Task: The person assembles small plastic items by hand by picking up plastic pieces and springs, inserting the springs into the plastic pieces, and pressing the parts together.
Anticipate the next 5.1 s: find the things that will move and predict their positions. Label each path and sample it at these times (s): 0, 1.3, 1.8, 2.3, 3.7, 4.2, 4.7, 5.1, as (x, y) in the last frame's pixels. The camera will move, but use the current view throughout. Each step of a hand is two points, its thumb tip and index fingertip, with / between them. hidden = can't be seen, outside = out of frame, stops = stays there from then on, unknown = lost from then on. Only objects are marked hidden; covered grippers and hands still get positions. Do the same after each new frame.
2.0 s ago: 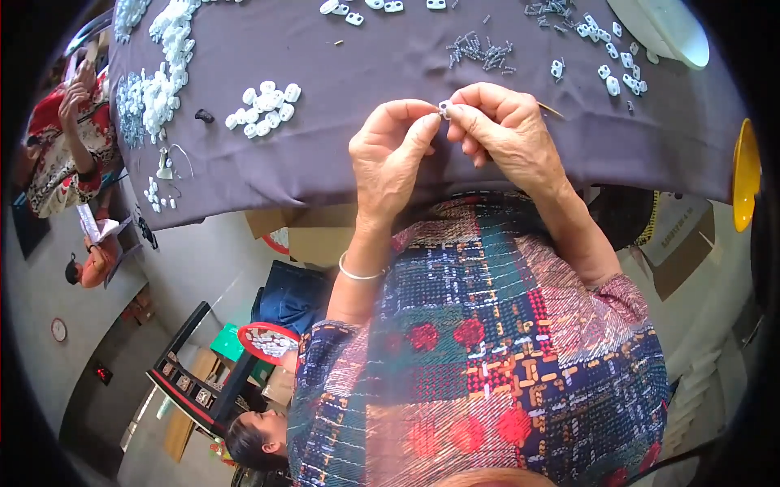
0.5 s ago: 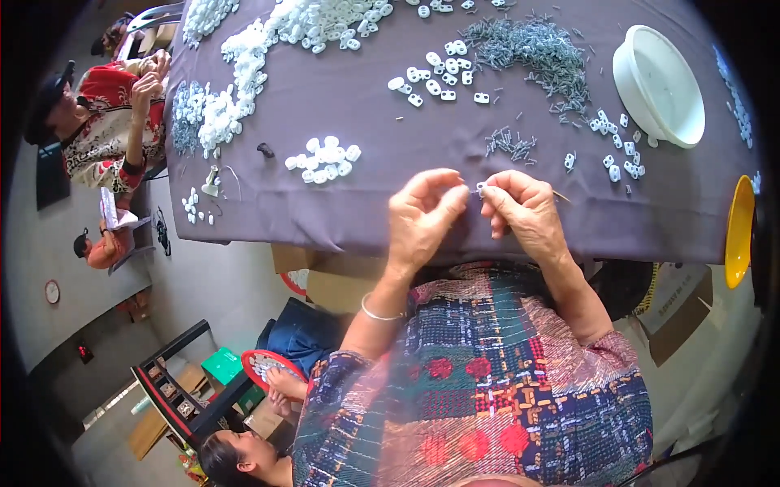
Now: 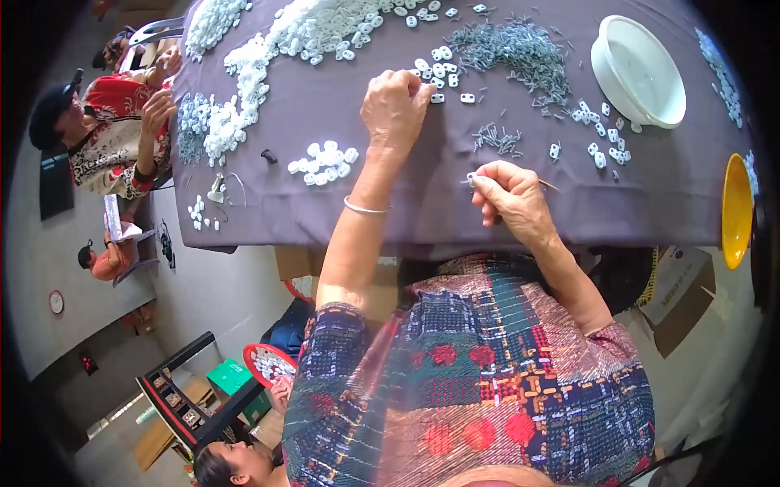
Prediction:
small white plastic plunger insert: (472, 179) (473, 179) (474, 178) (476, 179) (463, 192) stops
small metal spring: (463, 181) (465, 182) (466, 182) (466, 184) (457, 196) stops
white oval cord lock housing: hidden (433, 191) (436, 191) (437, 194) (450, 199) stops
left hand: (428, 89)/(413, 89) (419, 192)/(425, 179) (426, 193)/(427, 178) (439, 200)/(427, 178) (440, 199)/(440, 187) stops
right hand: (476, 177)/(472, 183) (477, 178)/(473, 179) (480, 176)/(475, 180) (481, 179)/(475, 182) (469, 192)/(467, 193) stops

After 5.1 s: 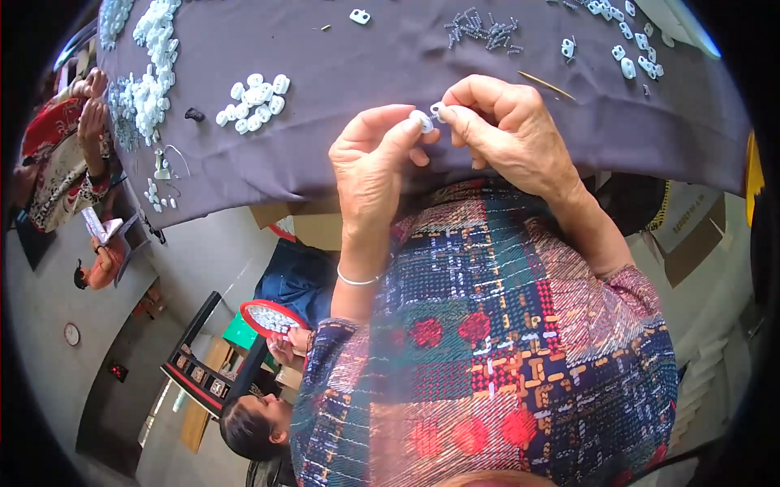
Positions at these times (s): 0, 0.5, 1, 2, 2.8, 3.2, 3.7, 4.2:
small white plastic plunger insert: (439, 111) (443, 103) (436, 110) (440, 101) (438, 99) (440, 98) (442, 95) (442, 108)
white oval cord lock housing: (422, 122) (414, 129) hidden hidden hidden (370, 122) (386, 119) (403, 116)
left hand: (408, 121)/(407, 109) (406, 113)/(409, 104) (423, 117)/(425, 118) (417, 106)/(424, 107) (406, 103)/(421, 99) (378, 117)/(366, 92) (384, 105)/(374, 92) (389, 113)/(393, 99)

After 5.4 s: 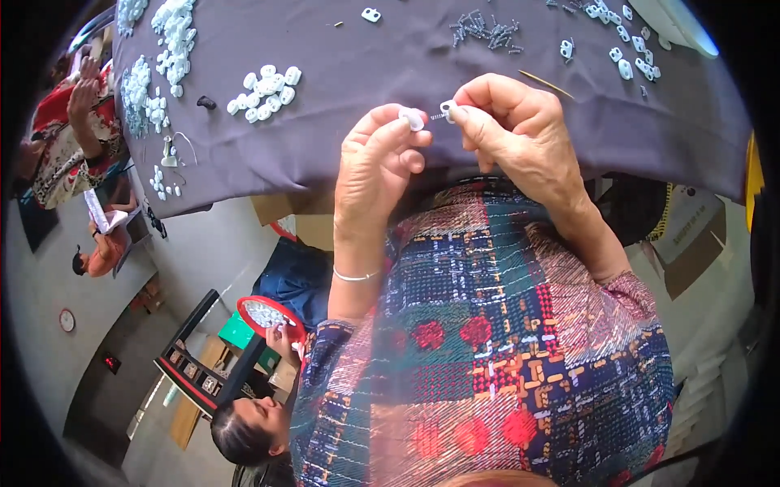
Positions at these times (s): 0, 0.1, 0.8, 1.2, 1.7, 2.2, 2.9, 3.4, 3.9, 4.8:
small white plastic plunger insert: (448, 111) (448, 110) (446, 113) (446, 112) (452, 104) (454, 103) (447, 109) (442, 114) (438, 117) (436, 121)
white oval cord lock housing: (412, 118) (414, 119) (425, 124) (424, 125) (416, 108) (414, 106) (425, 121) (428, 122) stops
left hand: (397, 120)/(401, 107) (399, 119)/(404, 108) (405, 121)/(412, 112) (399, 119)/(412, 112) (410, 120)/(409, 112) (416, 114)/(397, 102) (411, 123)/(411, 107) (414, 123)/(415, 109) (412, 126)/(418, 115) (418, 124)/(419, 115)
right hand: (455, 109)/(454, 111) (454, 110)/(452, 110) (451, 112)/(453, 113) (452, 109)/(451, 111) (456, 104)/(455, 106) (457, 103)/(456, 105) (453, 109)/(453, 107) (450, 111)/(449, 113) (447, 114)/(446, 116) (440, 114)/(442, 120)

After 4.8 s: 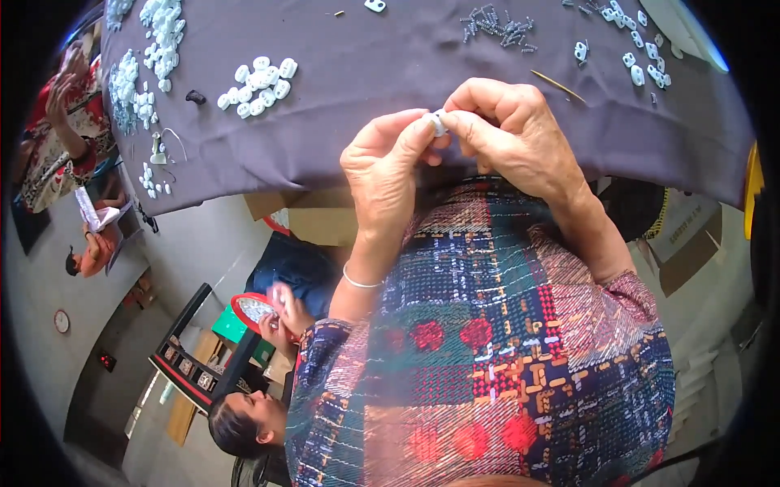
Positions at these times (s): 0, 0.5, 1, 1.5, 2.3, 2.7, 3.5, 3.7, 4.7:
white oval cord lock housing: (435, 124) (430, 114) (405, 89) (393, 77) (426, 89) (434, 96) (430, 106) (423, 103) (251, 86)
left hand: (422, 123)/(422, 113) (416, 114)/(417, 104) (385, 94)/(389, 81) (371, 81)/(377, 71) (401, 90)/(402, 84) (406, 96)/(410, 92) (408, 98)/(413, 98) (406, 100)/(412, 102) (259, 70)/(249, 66)
right hand: (447, 113)/(448, 119) (439, 105)/(436, 107) (434, 98)/(410, 70) (425, 81)/(394, 56) (432, 107)/(450, 87) (435, 111)/(456, 97) (432, 115)/(445, 108) (427, 116)/(438, 112) (441, 106)/(438, 84)

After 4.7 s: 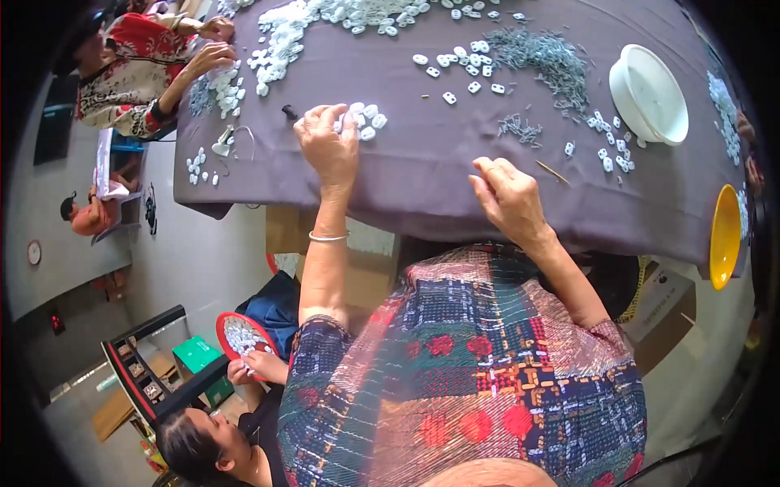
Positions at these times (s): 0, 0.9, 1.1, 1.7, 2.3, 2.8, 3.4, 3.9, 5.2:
small white plastic plunger insert: hidden hidden hidden hidden hidden hidden (490, 170) (498, 165) (517, 169)
left hand: (351, 114)/(345, 107) (428, 130)/(420, 116) (359, 109)/(349, 102) (368, 111)/(361, 107) (429, 84)/(417, 71) (455, 127)/(454, 119) (481, 168)/(483, 161) (491, 172)/(493, 165) (480, 164)/(485, 156)
right hand: (477, 178)/(479, 161) (486, 176)/(484, 166) (485, 176)/(485, 166) (491, 175)/(488, 166) (484, 176)/(483, 169) (480, 177)/(481, 169) (499, 172)/(494, 166) (504, 170)/(497, 168) (518, 170)/(514, 164)

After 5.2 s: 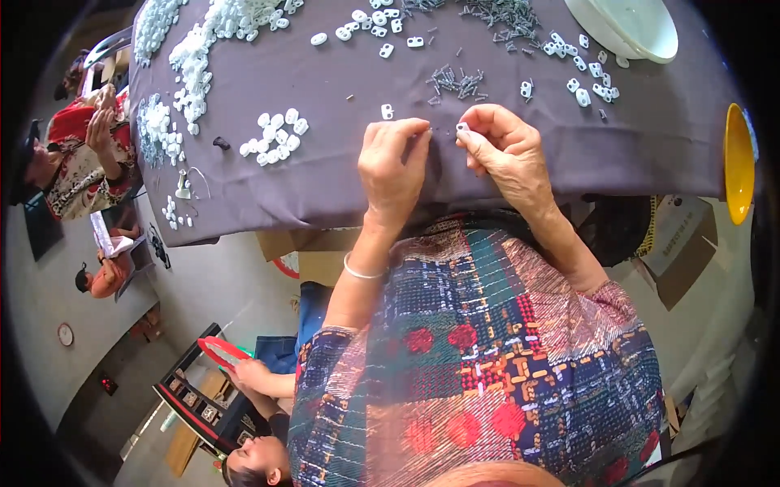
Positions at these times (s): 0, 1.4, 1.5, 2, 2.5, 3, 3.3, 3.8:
small white plastic plunger insert: (462, 129) (432, 152) (433, 151) (432, 146) (434, 141) (435, 142) (439, 137) hidden
small metal spring: (430, 130) (423, 150) (424, 150) hidden hidden hidden (429, 142) hidden
left hand: (420, 133)/(419, 124) (423, 156)/(412, 142) (421, 157)/(412, 142) (423, 151)/(427, 148) (424, 145)/(429, 143) (429, 152)/(428, 145) (361, 103)/(350, 93) (383, 25)/(373, 18)
right hand: (462, 131)/(458, 123) (441, 152)/(436, 150) (440, 151)/(435, 152) (439, 144)/(435, 146) (441, 141)/(437, 144) (440, 141)/(437, 144) (446, 137)/(443, 140) unknown

